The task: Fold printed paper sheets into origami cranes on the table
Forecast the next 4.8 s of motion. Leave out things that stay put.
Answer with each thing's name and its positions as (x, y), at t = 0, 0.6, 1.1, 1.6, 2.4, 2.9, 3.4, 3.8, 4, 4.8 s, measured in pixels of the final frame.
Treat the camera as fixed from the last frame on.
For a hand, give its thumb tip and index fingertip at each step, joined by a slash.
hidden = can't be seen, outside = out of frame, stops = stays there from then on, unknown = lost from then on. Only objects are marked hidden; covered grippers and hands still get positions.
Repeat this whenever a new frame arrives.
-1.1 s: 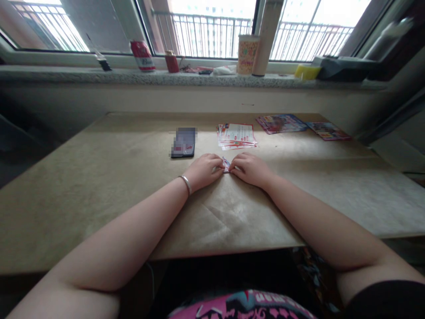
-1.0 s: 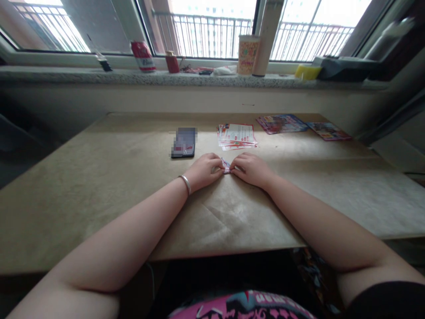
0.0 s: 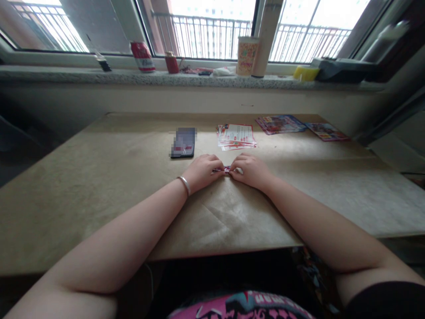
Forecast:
colorful printed paper origami crane: (227, 170) (227, 171) (227, 171) (227, 172) (229, 167) (227, 161) stops
left hand: (225, 173)/(222, 173) (223, 170)/(222, 170) (222, 169)/(225, 164) (225, 171)/(223, 172) (226, 167)/(223, 169) (223, 165)/(222, 163) (225, 163)/(225, 160) (223, 164)/(221, 166) (224, 165)/(220, 164) (229, 164)/(227, 162)
right hand: (231, 173)/(231, 174) (233, 168)/(233, 170) (231, 169)/(230, 167) (230, 171)/(231, 171) (229, 172)/(232, 168) (229, 166)/(232, 165) (231, 163)/(230, 164) (231, 164)/(229, 165) (233, 162)/(231, 163) (229, 165)/(230, 164)

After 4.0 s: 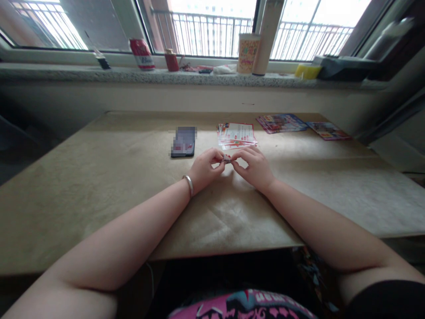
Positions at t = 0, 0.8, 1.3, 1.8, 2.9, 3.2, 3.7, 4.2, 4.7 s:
colorful printed paper origami crane: (226, 159) (228, 161) (229, 164) (229, 163) (231, 166) (230, 167) (229, 168) (228, 162) (228, 161)
left hand: (225, 164)/(221, 163) (230, 163)/(228, 161) (227, 164)/(226, 166) (224, 163)/(224, 164) (225, 170)/(230, 171) (227, 170)/(227, 170) (224, 168)/(225, 164) (224, 163)/(222, 161) (229, 165)/(226, 165)
right hand: (234, 162)/(232, 163) (230, 165)/(231, 163) (229, 166)/(233, 168) (234, 163)/(234, 165) (237, 169)/(233, 170) (235, 169)/(235, 167) (233, 171)/(231, 168) (233, 168)/(234, 163) (233, 164)/(233, 165)

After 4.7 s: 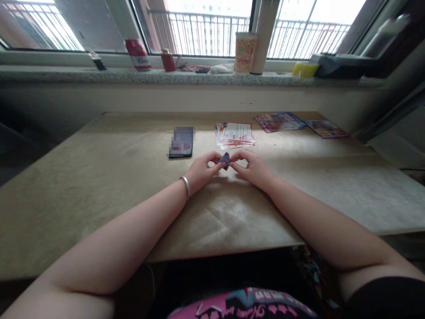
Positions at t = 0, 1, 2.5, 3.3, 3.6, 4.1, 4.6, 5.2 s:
colorful printed paper origami crane: (225, 161) (225, 166) (226, 171) (228, 173) (228, 173) (226, 171) (224, 169) (223, 167)
left hand: (226, 165)/(224, 164) (226, 162)/(226, 166) (230, 167)/(223, 169) (231, 171)/(225, 170) (232, 170)/(226, 169) (233, 171)/(226, 170) (230, 168)/(226, 170) (228, 165)/(223, 168)

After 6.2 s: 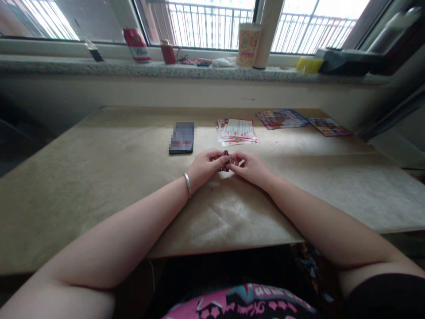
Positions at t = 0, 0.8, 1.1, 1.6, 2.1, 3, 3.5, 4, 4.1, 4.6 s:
left hand: (233, 158)/(230, 160) (226, 165)/(223, 169) (228, 162)/(230, 160) (224, 159)/(229, 157) (224, 157)/(224, 154) (231, 161)/(227, 157) (226, 155)/(221, 155) (227, 155)/(221, 155) (227, 156)/(222, 156) (229, 159)/(225, 160)
right hand: (226, 166)/(229, 166) (227, 168)/(235, 168) (230, 162)/(239, 163) (238, 150)/(235, 155) (235, 156)/(234, 156) (230, 156)/(236, 159) (230, 157)/(235, 160) (230, 158)/(237, 161) (231, 158)/(238, 161) (227, 160)/(231, 159)

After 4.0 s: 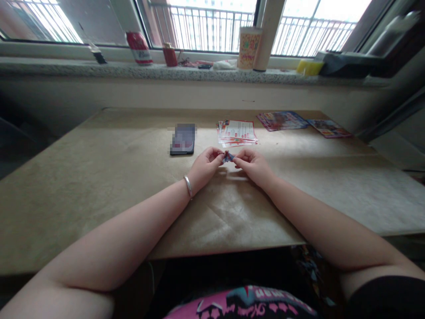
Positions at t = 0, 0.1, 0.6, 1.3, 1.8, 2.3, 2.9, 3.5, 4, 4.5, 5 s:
right hand: (231, 159)/(238, 163) (232, 160)/(239, 162) (227, 161)/(232, 161) (229, 161)/(231, 164) (230, 160)/(230, 163) (230, 160)/(234, 164) (229, 159)/(233, 161) (228, 160)/(227, 161) (230, 158)/(231, 162) (231, 158)/(231, 159) (233, 157)/(232, 157)

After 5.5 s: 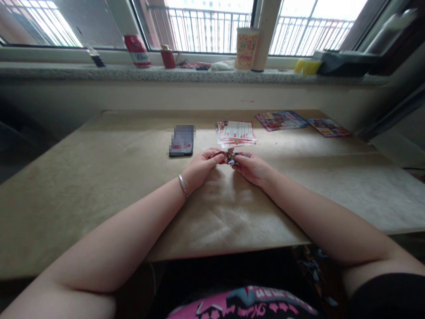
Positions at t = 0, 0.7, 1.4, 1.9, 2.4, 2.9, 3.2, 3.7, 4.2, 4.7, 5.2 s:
colorful printed paper origami crane: (230, 158) (230, 155) (232, 155) (232, 152) (230, 151) (231, 156) (231, 155) (231, 151) (231, 150) stops
right hand: (231, 158)/(231, 156) (230, 154)/(229, 154) (234, 152)/(233, 154) (233, 153)/(233, 155) (234, 151)/(231, 152) (232, 156)/(232, 154) (231, 157)/(232, 153) (232, 155)/(233, 153) (232, 153)/(234, 152) (233, 151)/(232, 153) (239, 146)/(236, 149)

